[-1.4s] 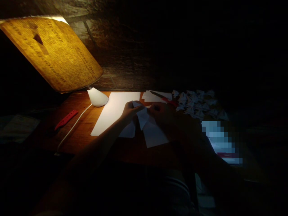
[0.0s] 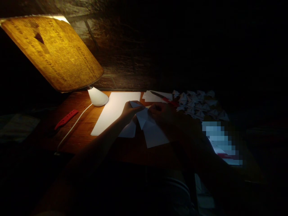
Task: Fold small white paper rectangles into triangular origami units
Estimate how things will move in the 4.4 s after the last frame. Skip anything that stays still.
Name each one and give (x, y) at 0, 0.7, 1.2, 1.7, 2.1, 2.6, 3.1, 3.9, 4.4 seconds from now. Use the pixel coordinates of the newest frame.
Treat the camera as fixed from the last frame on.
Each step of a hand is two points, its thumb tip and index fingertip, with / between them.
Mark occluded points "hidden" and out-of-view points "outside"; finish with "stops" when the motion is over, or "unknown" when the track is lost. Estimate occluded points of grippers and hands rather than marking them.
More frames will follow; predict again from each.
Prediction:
small folded white paper: (142, 115) (142, 116) (143, 116) (143, 119) (144, 119) (144, 119) (144, 119) (145, 120) (145, 121)
left hand: (146, 108)/(142, 108) (146, 108)/(142, 109) (147, 108)/(143, 110) (146, 108)/(140, 110) (145, 104)/(139, 109) (145, 103)/(135, 108) (142, 101)/(134, 106) (147, 111)/(144, 111) (145, 111)/(145, 111)
right hand: (148, 110)/(152, 113) (148, 111)/(152, 113) (143, 111)/(152, 114) (140, 114)/(151, 117) (142, 114)/(152, 117) (142, 113)/(151, 117) (142, 114)/(152, 117) (146, 112)/(150, 114) (144, 112)/(150, 115)

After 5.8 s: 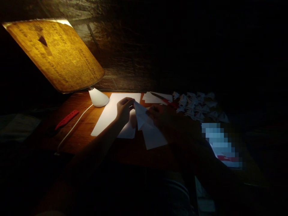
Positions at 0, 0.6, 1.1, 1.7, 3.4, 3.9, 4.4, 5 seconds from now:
left hand: (135, 101)/(132, 102) (135, 100)/(132, 101) (146, 109)/(143, 109) (146, 109)/(142, 110) (138, 100)/(142, 95) (139, 100)/(143, 102) (144, 105)/(142, 105) (143, 101)/(148, 103)

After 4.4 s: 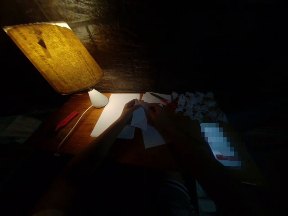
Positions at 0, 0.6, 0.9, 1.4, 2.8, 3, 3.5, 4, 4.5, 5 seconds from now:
small folded white paper: (140, 116) (145, 117) (147, 115) (146, 114) (144, 119) (145, 120) (147, 123) (143, 118) (146, 114) (145, 112)
left hand: (142, 106)/(141, 105) (141, 101)/(147, 103) (144, 105)/(146, 104) (144, 108)/(149, 107) (145, 117)/(148, 114) (147, 115)/(149, 113) (149, 115)/(147, 118) (148, 111)/(143, 114) (147, 112)/(145, 110) (142, 110)/(137, 114)
right hand: (146, 109)/(147, 112) (149, 106)/(150, 105) (150, 108)/(150, 106) (152, 107)/(151, 103) (152, 109)/(152, 108) (150, 109)/(151, 108) (147, 109)/(148, 106) (141, 115)/(147, 115) (144, 106)/(150, 112) (145, 108)/(152, 112)

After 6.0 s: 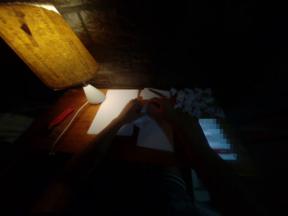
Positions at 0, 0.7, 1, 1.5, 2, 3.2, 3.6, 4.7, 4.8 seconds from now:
left hand: (144, 114)/(141, 110) (142, 112)/(147, 114) (142, 112)/(145, 113) (142, 112)/(144, 111) (141, 112)/(144, 111) (141, 112)/(143, 109) (141, 112)/(143, 109) (139, 114)/(148, 115) (138, 114)/(147, 116)
right hand: (151, 105)/(146, 105) (153, 107)/(152, 107) (154, 111)/(151, 112) (151, 115)/(151, 118) (149, 112)/(146, 112) (148, 114)/(143, 110) (149, 115)/(143, 111) (148, 114)/(144, 110) (148, 113)/(144, 109)

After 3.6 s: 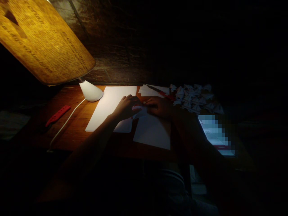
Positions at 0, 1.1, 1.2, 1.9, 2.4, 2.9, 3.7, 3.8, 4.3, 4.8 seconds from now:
small folded white paper: (140, 112) (142, 111) (142, 111) (144, 110) (146, 111) (146, 111) (147, 111) (146, 111) (146, 111) (143, 110)
left hand: (139, 109)/(142, 106) (137, 111)/(146, 112) (137, 111)/(146, 113) (140, 112)/(147, 114) (140, 111)/(148, 115) (140, 111)/(148, 115) (140, 112)/(150, 112) (140, 112)/(150, 112) (139, 112)/(148, 114) (139, 111)/(146, 113)
right hand: (147, 112)/(142, 108) (147, 111)/(143, 107) (146, 110)/(143, 106) (151, 106)/(148, 102) (151, 108)/(148, 103) (153, 107)/(147, 100) (157, 109)/(150, 94) (157, 109)/(150, 95) (151, 107)/(151, 99) (151, 108)/(151, 98)

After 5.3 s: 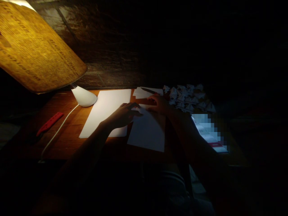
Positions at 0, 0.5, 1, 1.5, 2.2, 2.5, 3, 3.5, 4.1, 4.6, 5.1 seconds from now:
left hand: (132, 114)/(142, 116) (132, 115)/(142, 112) (132, 115)/(141, 113) (132, 116)/(142, 111) (132, 116)/(144, 111) (132, 116)/(144, 112) (132, 116)/(143, 113) (133, 117)/(142, 112) (133, 117)/(147, 109) (134, 116)/(144, 110) (133, 115)/(140, 109)
right hand: (146, 110)/(146, 101) (146, 110)/(146, 101) (147, 110)/(145, 102) (144, 108)/(146, 103) (143, 107)/(146, 103) (142, 106)/(146, 103) (142, 106)/(146, 103) (145, 108)/(146, 103) (149, 110)/(145, 102) (151, 111)/(146, 102) (151, 111)/(145, 103)

